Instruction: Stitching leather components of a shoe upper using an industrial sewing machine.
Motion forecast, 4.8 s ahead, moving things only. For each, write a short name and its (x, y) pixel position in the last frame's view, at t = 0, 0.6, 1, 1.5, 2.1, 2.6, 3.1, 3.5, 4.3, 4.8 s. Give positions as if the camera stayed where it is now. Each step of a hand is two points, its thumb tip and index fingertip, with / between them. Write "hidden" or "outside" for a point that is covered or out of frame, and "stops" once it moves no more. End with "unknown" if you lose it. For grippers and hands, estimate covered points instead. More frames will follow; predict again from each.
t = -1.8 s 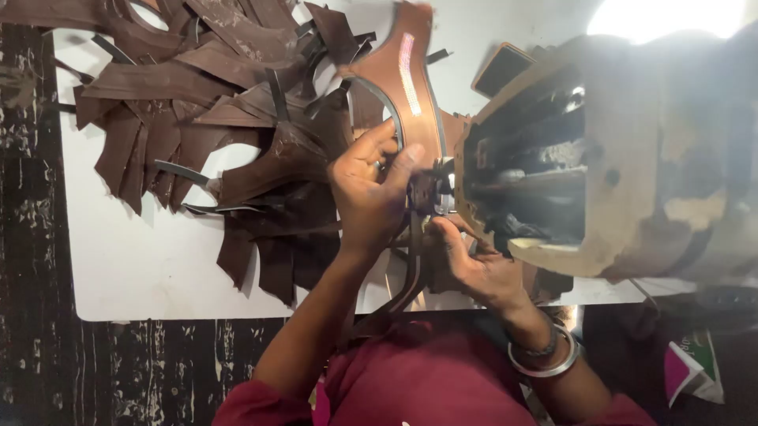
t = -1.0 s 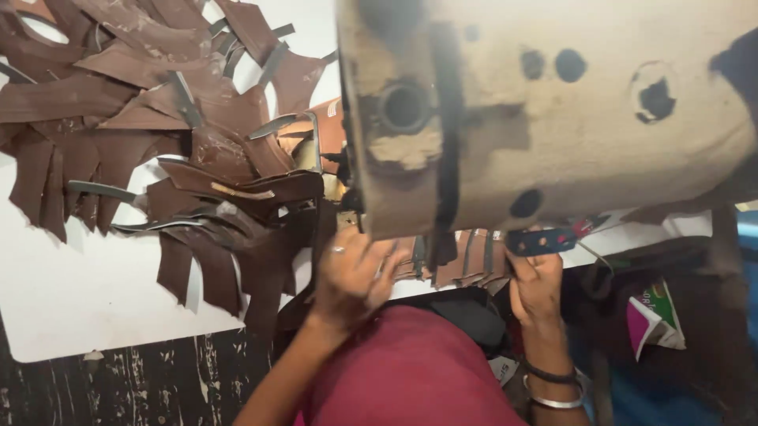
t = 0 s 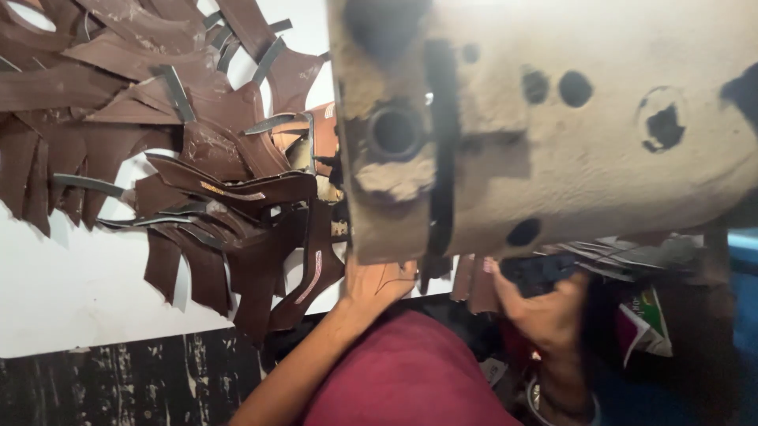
brown leather upper with rhinestone strip: hidden hidden hidden hidden hidden hidden hidden (433, 237) (360, 265) (353, 245)
stack of brown leather uppers: (462, 282) (431, 280) (420, 281) (426, 265) (434, 280) (429, 273) (401, 252) (351, 247) stops
left hand: (409, 261)/(410, 247) (455, 297)/(450, 268) (436, 297)/(438, 264) (410, 269)/(418, 252) (446, 273)/(419, 228) (418, 268)/(403, 231) (403, 268)/(389, 246) (310, 224)/(306, 218) (340, 212)/(326, 174) (345, 215)/(332, 175)
right hand: (491, 270)/(515, 262) (438, 309)/(452, 253) (433, 269)/(433, 245) (461, 258)/(458, 262) (473, 277)/(470, 256) (465, 243)/(478, 242) (403, 214)/(424, 190) (437, 248)/(457, 222) (398, 275)/(391, 248) (404, 263)/(394, 241)

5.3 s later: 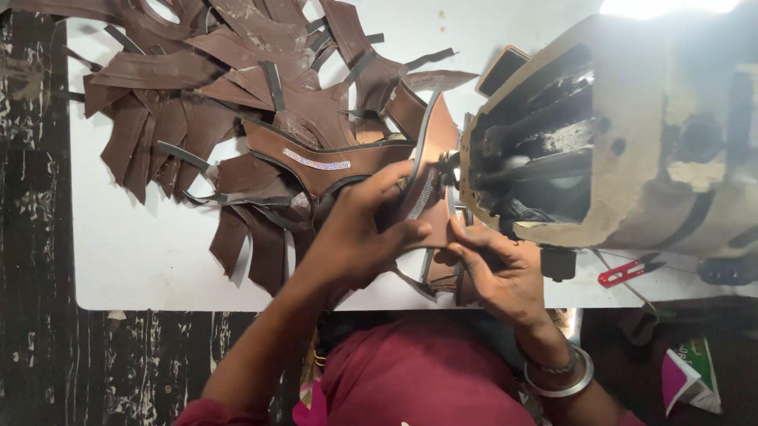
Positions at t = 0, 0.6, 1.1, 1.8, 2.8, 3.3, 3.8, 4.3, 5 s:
brown leather upper with rhinestone strip: (426, 207) (425, 153) (399, 160) (391, 202) (411, 210) (396, 182) (401, 185) (410, 208) (421, 177)
left hand: (427, 232)/(429, 169) (427, 168)/(438, 132) (414, 175)/(413, 125) (408, 196)/(410, 163) (418, 199)/(407, 173) (416, 177)/(400, 139) (416, 182)/(403, 143) (437, 226)/(408, 186) (435, 240)/(420, 207)
right hand: (461, 250)/(451, 230) (471, 241)/(457, 204) (503, 263)/(487, 238) (512, 245)/(501, 219) (544, 272)/(544, 254) unknown

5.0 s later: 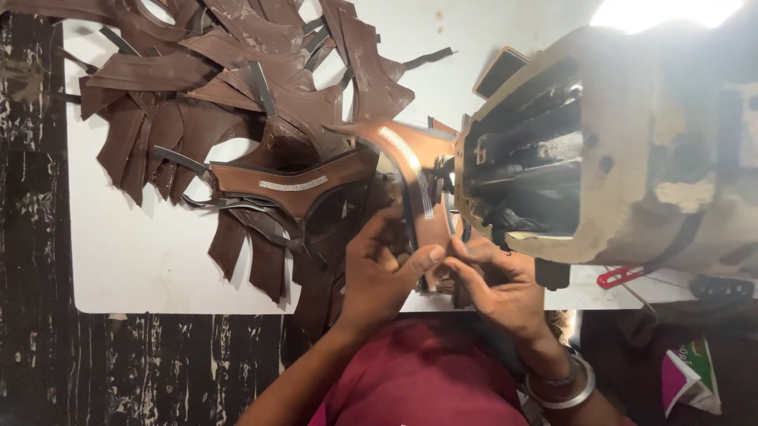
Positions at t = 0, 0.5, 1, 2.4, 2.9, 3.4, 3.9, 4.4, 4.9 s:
brown leather upper with rhinestone strip: (420, 183) (421, 144) (361, 144) (413, 266) (411, 257) (423, 205) (421, 157) (416, 111) (407, 132)
left hand: (434, 247)/(420, 213) (424, 191)/(426, 167) (414, 181)/(390, 165) (414, 205)/(416, 187) (417, 198)/(417, 180) (421, 245)/(407, 203) (422, 232)/(409, 195) (418, 176)/(410, 140) (411, 186)/(378, 157)
right hand: (456, 266)/(454, 250) (452, 268)/(447, 249) (428, 273)/(428, 248) (422, 315)/(429, 305) (426, 312)/(440, 309) (446, 265)/(450, 259) (434, 262)/(440, 263) (464, 220)/(457, 197) (483, 250)/(496, 232)

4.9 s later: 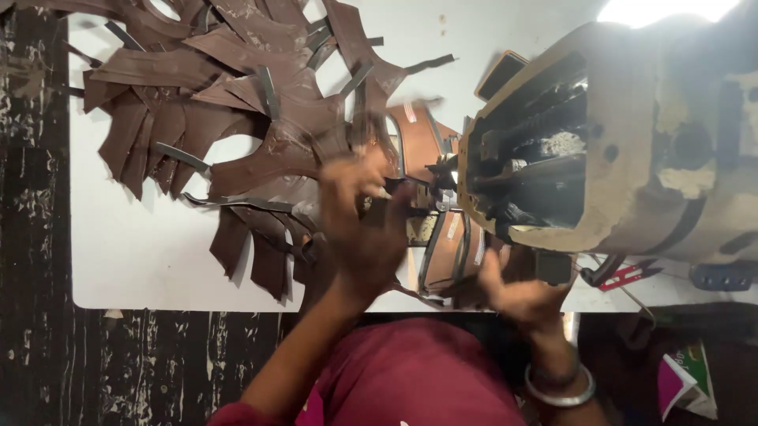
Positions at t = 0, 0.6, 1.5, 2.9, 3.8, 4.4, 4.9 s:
brown leather upper with rhinestone strip: (503, 263) (431, 279) (425, 202) (385, 200) (398, 208) (397, 183) (401, 188)
left hand: (415, 190)/(382, 161) (427, 222)/(415, 185) (426, 229)/(426, 177) (403, 191)/(398, 155) (411, 197)/(400, 184) (415, 180)/(402, 141) (420, 186)/(404, 152)
right hand: (485, 253)/(497, 235) (453, 286)/(452, 253) (463, 259)/(456, 230) (508, 243)/(495, 221) (521, 224)/(521, 202) (507, 235)/(513, 216) (490, 252)/(503, 226)

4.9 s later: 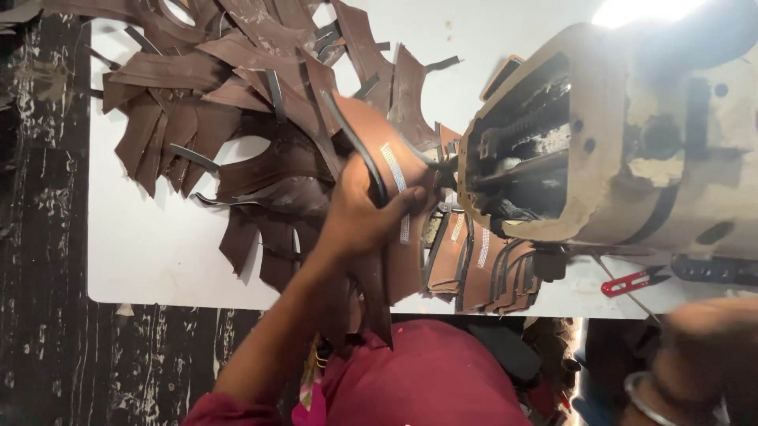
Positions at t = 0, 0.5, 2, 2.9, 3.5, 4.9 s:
brown leather upper with rhinestone strip: (398, 192) (407, 214) (365, 233) (414, 266) (407, 262) (421, 151)
left hand: (417, 191)/(402, 157) (425, 214)/(408, 192) (451, 290)/(449, 281) (424, 244)/(419, 195) (419, 233)/(417, 189) (422, 216)/(418, 178)
right hand: (484, 256)/(498, 231) (467, 270)/(464, 245) (421, 307)/(408, 260) (417, 318)/(416, 303) (415, 325)/(427, 317) (429, 269)/(422, 271)

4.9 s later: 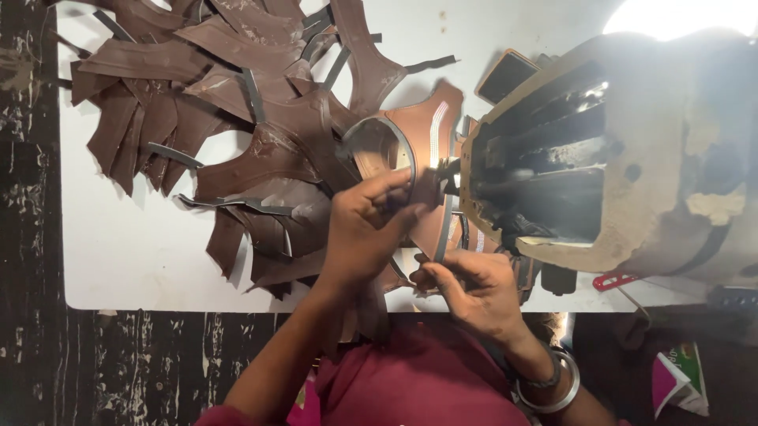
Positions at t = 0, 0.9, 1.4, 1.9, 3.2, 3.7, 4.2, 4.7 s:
brown leather upper with rhinestone strip: hidden (478, 280) (471, 271) (462, 273) (435, 267) (430, 261) (425, 213) (423, 161)
left hand: (424, 213)/(418, 174) (407, 270)/(403, 245) (435, 252)/(433, 248) (424, 244)/(431, 231) (431, 256)/(419, 213) (429, 241)/(405, 183) (426, 240)/(424, 185) (425, 179)/(443, 131)
right hand: (430, 267)/(422, 269) (496, 240)/(515, 231) (481, 272)/(498, 261) (479, 298)/(491, 278) (475, 300)/(465, 279) (469, 295)/(470, 281) (458, 263)/(452, 242) (453, 252)/(450, 215)

